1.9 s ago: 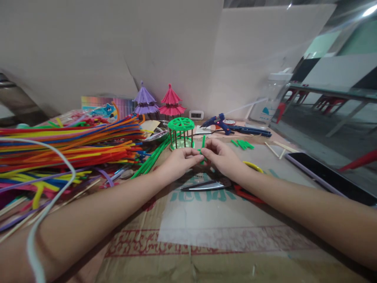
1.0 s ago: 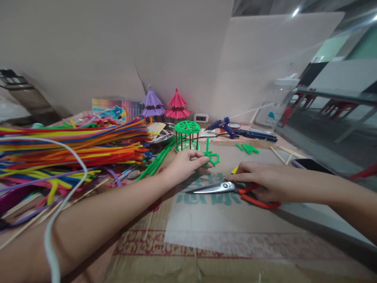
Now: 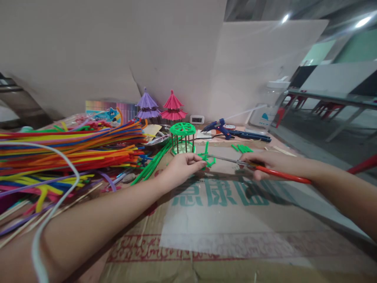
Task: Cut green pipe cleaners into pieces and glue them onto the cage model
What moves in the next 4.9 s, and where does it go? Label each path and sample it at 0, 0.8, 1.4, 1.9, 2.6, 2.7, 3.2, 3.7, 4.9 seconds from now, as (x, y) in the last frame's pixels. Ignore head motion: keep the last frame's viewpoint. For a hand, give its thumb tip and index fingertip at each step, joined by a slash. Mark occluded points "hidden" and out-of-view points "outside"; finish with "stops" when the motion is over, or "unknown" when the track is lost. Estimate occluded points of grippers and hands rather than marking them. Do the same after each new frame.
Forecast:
scissors with red and yellow handles: (246, 164) (245, 168) (246, 168) (240, 173) (230, 190) stops
short green pipe cleaner: (207, 152) (208, 153) (207, 153) (203, 157) (186, 141) (186, 141) (187, 143) (199, 154) (202, 157)
left hand: (207, 164)/(205, 168) (208, 165)/(206, 171) (208, 165)/(206, 170) (205, 160)/(202, 163) (187, 145)/(190, 141) (186, 144)/(188, 141) (188, 146)/(191, 143) (202, 155)/(203, 160) (208, 159)/(206, 164)
right hand: (251, 179)/(244, 170) (249, 181)/(245, 175) (246, 185)/(250, 179) (249, 189)/(244, 180) (226, 166)/(228, 171) (215, 156)/(220, 160) (197, 157)/(202, 157) (203, 148)/(206, 151) (201, 156)/(204, 155)

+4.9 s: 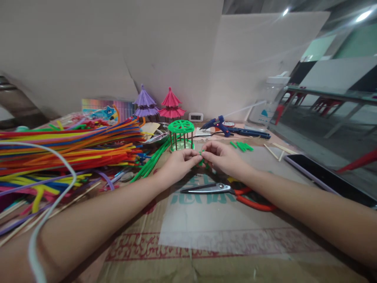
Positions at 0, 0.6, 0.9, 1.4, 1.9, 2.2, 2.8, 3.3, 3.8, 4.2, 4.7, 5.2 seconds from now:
left hand: (206, 157)/(205, 162) (204, 158)/(206, 164) (205, 158)/(205, 164) (205, 159)/(205, 165) (204, 156)/(204, 165) (208, 166)/(208, 160) (205, 166)/(204, 170) (207, 164)/(208, 168) (204, 159)/(203, 166) stops

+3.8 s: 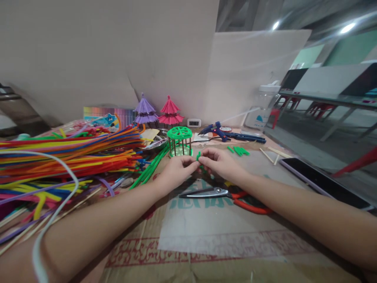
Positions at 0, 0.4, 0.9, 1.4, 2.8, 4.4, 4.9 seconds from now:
scissors with red and yellow handles: (226, 192) (226, 192) (226, 192) (226, 192) (226, 192) hidden (254, 158)
short green pipe cleaner: (199, 156) (199, 158) (200, 157) (200, 157) (200, 159) (201, 163) (203, 164)
left hand: (202, 164)/(201, 171) (203, 165)/(202, 173) (203, 163)/(204, 171) (203, 164)/(204, 172) (204, 166)/(203, 173) (205, 167)/(205, 174) (206, 170)/(205, 179)

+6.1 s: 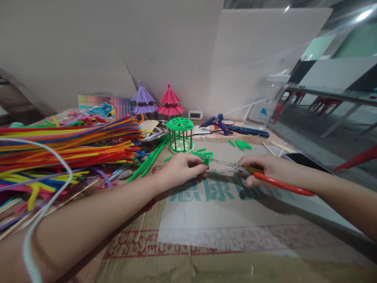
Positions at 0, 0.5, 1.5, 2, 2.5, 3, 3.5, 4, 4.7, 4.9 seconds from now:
left hand: (208, 167)/(206, 176) (209, 168)/(206, 177) (204, 167)/(199, 173) (200, 159)/(198, 158) (198, 163)/(201, 164) (199, 162)/(202, 164) (197, 159)/(200, 161) (161, 124)/(159, 124) (179, 144)/(176, 124) (179, 142)/(174, 131)
right hand: (241, 182)/(241, 175) (242, 182)/(242, 176) (241, 173)/(245, 169) (231, 154)/(229, 157) (183, 132)/(185, 128) (189, 128)/(190, 125) (185, 131)/(187, 127) unknown

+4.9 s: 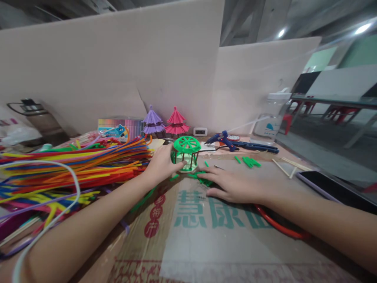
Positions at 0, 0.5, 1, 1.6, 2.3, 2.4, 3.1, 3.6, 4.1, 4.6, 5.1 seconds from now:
green cage model: (187, 154) (189, 150) (189, 151) (198, 158) (198, 157) (199, 157) (194, 156) (196, 154) stops
blue hot glue gun: (222, 140) (222, 140) (222, 140) (222, 140) (222, 140) (222, 140) (237, 131) (242, 168) (240, 169) stops
pile of cut green pipe cleaner pieces: (204, 178) (213, 198) (210, 198) (216, 201) stops
left hand: (186, 161)/(181, 150) (191, 156)/(184, 146) (192, 158)/(184, 145) (171, 181)/(171, 183) (193, 167)/(186, 149) (195, 169)/(191, 154) (188, 166)/(188, 160) (186, 165)/(187, 152) (187, 165)/(189, 153) stops
right hand: (206, 195)/(196, 177) (220, 189)/(205, 179) (212, 188)/(202, 190) (218, 181)/(211, 182) (233, 146)/(234, 139) (229, 147)/(229, 138) (228, 139)/(226, 139) (232, 173)/(229, 176) (230, 176)/(234, 176) stops

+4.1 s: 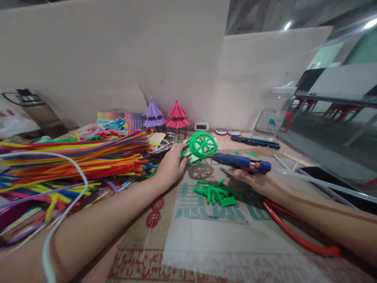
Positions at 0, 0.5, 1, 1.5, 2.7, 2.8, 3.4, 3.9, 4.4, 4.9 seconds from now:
right hand: (231, 170)/(236, 170) (231, 169)/(235, 171) (230, 170)/(235, 171) (228, 170)/(234, 171) (229, 169)/(236, 174) (230, 168)/(236, 174) (231, 169)/(230, 169) (232, 168)/(235, 162) (230, 169)/(237, 162) (230, 170)/(236, 165)

